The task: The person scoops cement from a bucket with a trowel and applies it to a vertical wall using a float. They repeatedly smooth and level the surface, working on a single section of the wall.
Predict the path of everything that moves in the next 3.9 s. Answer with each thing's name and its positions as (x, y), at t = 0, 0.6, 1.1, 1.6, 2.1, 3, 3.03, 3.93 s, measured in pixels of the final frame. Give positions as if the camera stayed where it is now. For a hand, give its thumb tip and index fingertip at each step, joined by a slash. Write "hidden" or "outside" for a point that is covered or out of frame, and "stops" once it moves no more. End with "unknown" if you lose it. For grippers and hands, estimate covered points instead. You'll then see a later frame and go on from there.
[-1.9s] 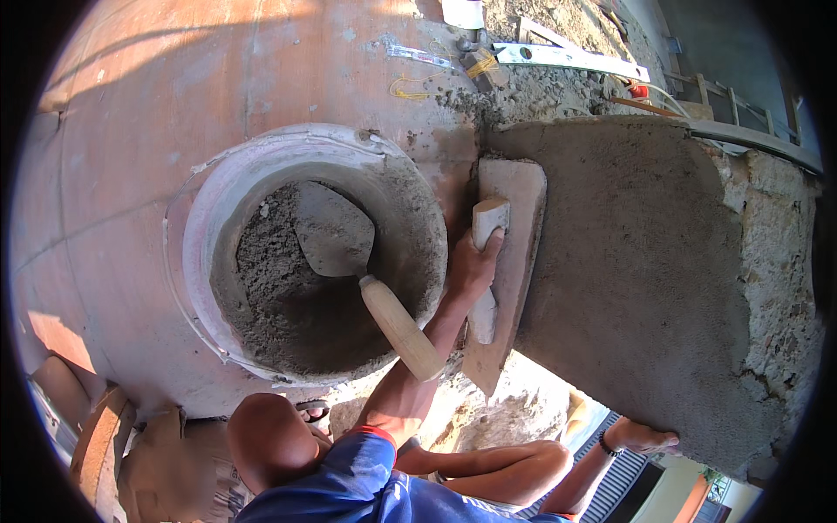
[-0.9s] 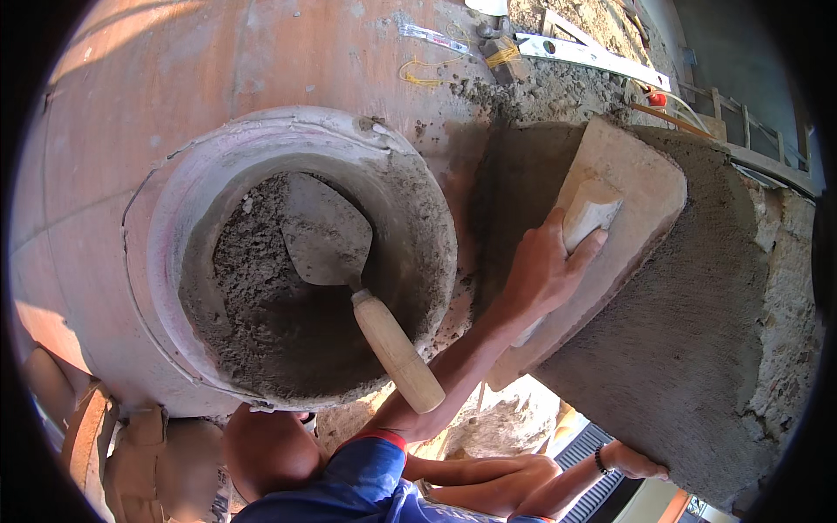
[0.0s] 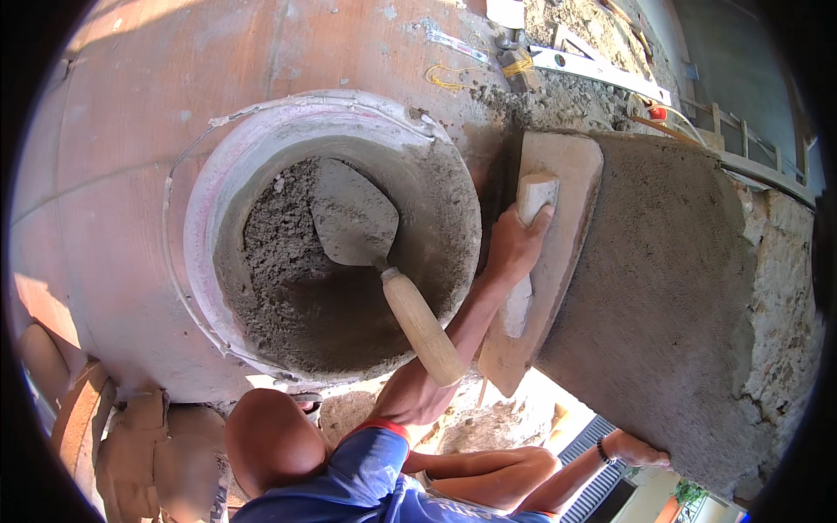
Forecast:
rectangular plastering float with handle: (539, 259) (536, 255) (545, 280) (533, 316) (608, 268) (530, 303) (526, 311) (562, 328)
left hand: (550, 212)/(539, 215) (542, 212)/(535, 214) (551, 234)/(541, 228) (541, 279)/(531, 274) (621, 240)/(601, 230) (541, 259)/(531, 263) (544, 267)/(534, 268) (567, 299)/(553, 287)
right hand: (665, 456)/(675, 449) (672, 458)/(680, 451) (672, 459)/(681, 450) (672, 456)/(686, 448) (667, 461)/(681, 447) (672, 451)/(683, 445) (673, 450)/(684, 443) (673, 458)/(692, 443)

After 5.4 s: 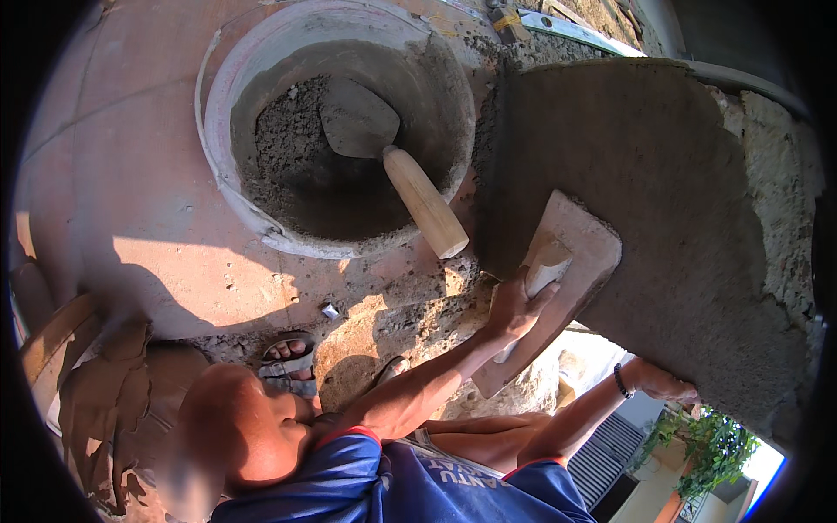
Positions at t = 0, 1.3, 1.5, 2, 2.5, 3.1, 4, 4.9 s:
rectangular plastering float with handle: (549, 293) (507, 307) (502, 314) (527, 254) (533, 282) (528, 296) (525, 338) (514, 280)
left hand: (552, 283)/(537, 267) (508, 269)/(502, 272) (506, 285)/(497, 286) (533, 220)/(525, 216) (540, 251)/(528, 246) (532, 284)/(517, 269) (530, 328)/(518, 314) (518, 253)/(512, 259)
right hand: (691, 389)/(705, 370) (699, 387)/(711, 362) (698, 386)/(710, 367) (693, 385)/(708, 372) (689, 350)/(704, 367) (693, 384)/(709, 373) (679, 343)/(703, 381) (678, 379)/(700, 383)

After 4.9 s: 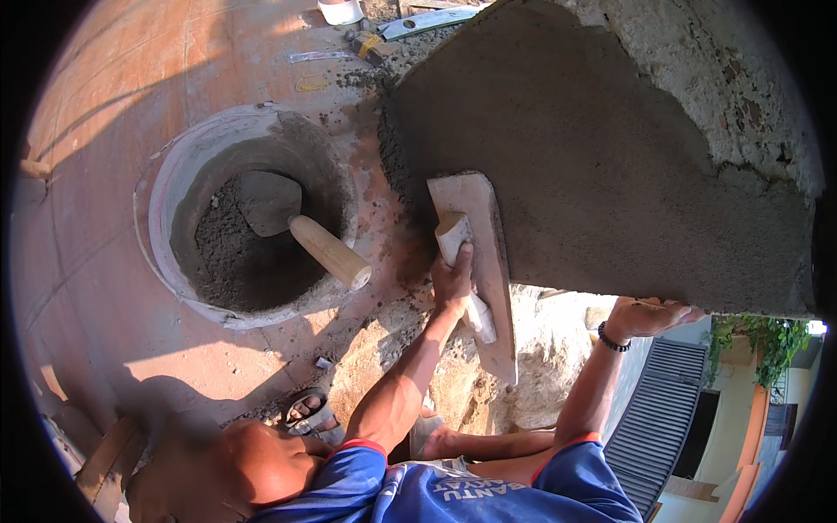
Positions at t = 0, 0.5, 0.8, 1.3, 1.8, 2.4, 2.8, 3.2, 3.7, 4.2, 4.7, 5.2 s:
rectangular plastering float with handle: (476, 272) (540, 288) (528, 321) (454, 220) (519, 259) (476, 190) (486, 209) (553, 213) (577, 175) (531, 195) (487, 176) (452, 189)
left hand: (467, 247)/(468, 253) (538, 288)/(528, 279) (531, 317)/(516, 301) (442, 176)/(446, 189) (514, 233)/(504, 227) (456, 123)/(460, 142) (475, 153)/(472, 168) (550, 174)/(527, 174) (600, 151)/(564, 148) (529, 154)/(513, 155) (468, 106)/(466, 123) (424, 123)/(428, 138)
right hand: (675, 298)/(706, 290) (683, 316)/(706, 303) (680, 311)/(700, 300) (541, 333)/(534, 335) (579, 344)/(575, 330) (605, 375)/(597, 370) (688, 336)/(709, 314) (737, 312)/(767, 289) (725, 299)/(755, 271) (729, 306)/(755, 274) (727, 316)/(754, 281) (741, 332)/(768, 297)

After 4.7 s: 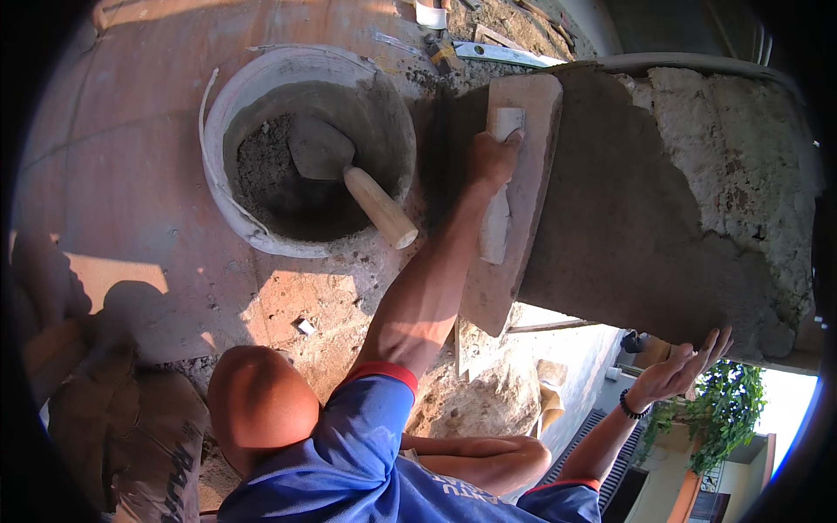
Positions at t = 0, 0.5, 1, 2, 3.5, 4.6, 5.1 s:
rectangular plastering float with handle: (510, 200) (471, 203) (463, 177) (484, 181) (572, 270) (499, 282) (477, 256)
left hand: (515, 135)/(507, 149) (468, 138)/(465, 152) (462, 107)/(457, 121) (494, 117)/(479, 130) (581, 264)/(556, 247) (499, 255)/(491, 256) (477, 234)/(465, 232)
right hand: (695, 349)/(720, 326) (706, 363)/(731, 340) (698, 346)/(732, 325) (700, 350)/(730, 316) (701, 346)/(724, 314) (475, 324)/(489, 293) (442, 267)/(465, 246)

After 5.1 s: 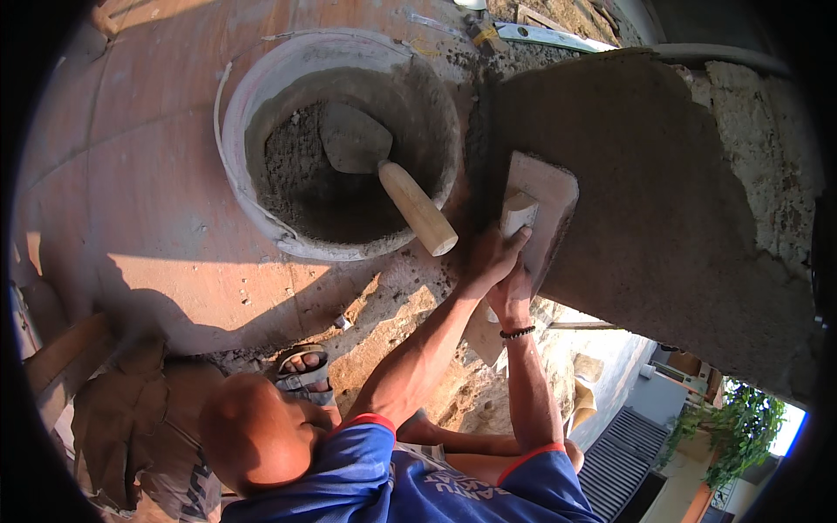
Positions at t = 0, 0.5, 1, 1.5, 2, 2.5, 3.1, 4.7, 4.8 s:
rectangular plastering float with handle: (524, 255) (505, 227) (502, 212) (511, 201) (491, 189) (533, 233) (507, 280) (569, 330) (567, 329)
left hand: (526, 232)/(514, 228) (449, 216)/(436, 209) (437, 223)/(424, 213) (435, 229)/(417, 223) (436, 220)/(421, 215) (442, 224)/(426, 209) (439, 221)/(425, 205) (573, 295)/(551, 276) (571, 298)/(550, 279)
right hand: (488, 265)/(513, 243) (473, 210)/(496, 198) (475, 198)/(495, 182) (479, 176)/(499, 165) (463, 175)/(480, 164) (503, 211)/(524, 202) (475, 264)/(489, 264) (531, 332)/(547, 311) (530, 333)/(545, 312)

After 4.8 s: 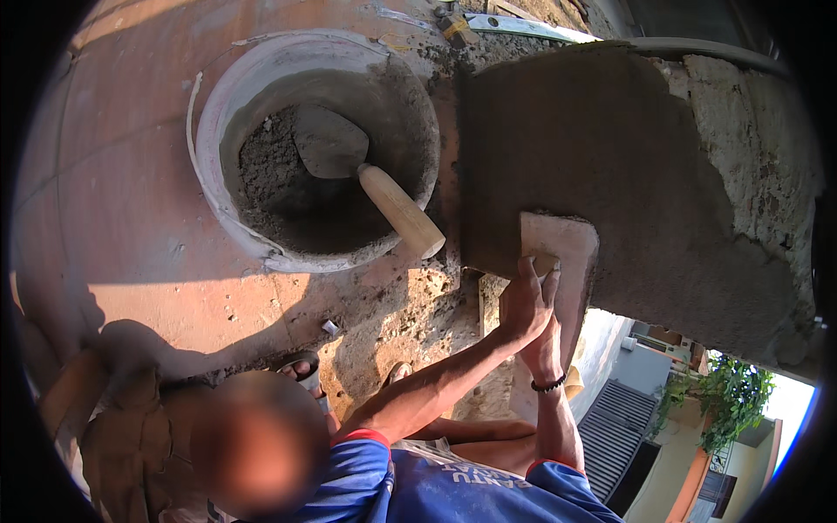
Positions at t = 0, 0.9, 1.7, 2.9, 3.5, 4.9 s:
rectangular plastering float with handle: (552, 309) (581, 301) (491, 214) (539, 225) (537, 304) (587, 265)
left hand: (553, 278)/(530, 261) (604, 275)/(574, 267) (484, 143)/(478, 161) (544, 166)/(519, 168) (547, 272)/(522, 257) (636, 216)/(601, 184)
right hand: (515, 316)/(528, 294) (545, 313)/(565, 287) (681, 325)/(696, 310) (735, 318)/(757, 316) (738, 318)/(759, 314) (469, 386)/(473, 381)

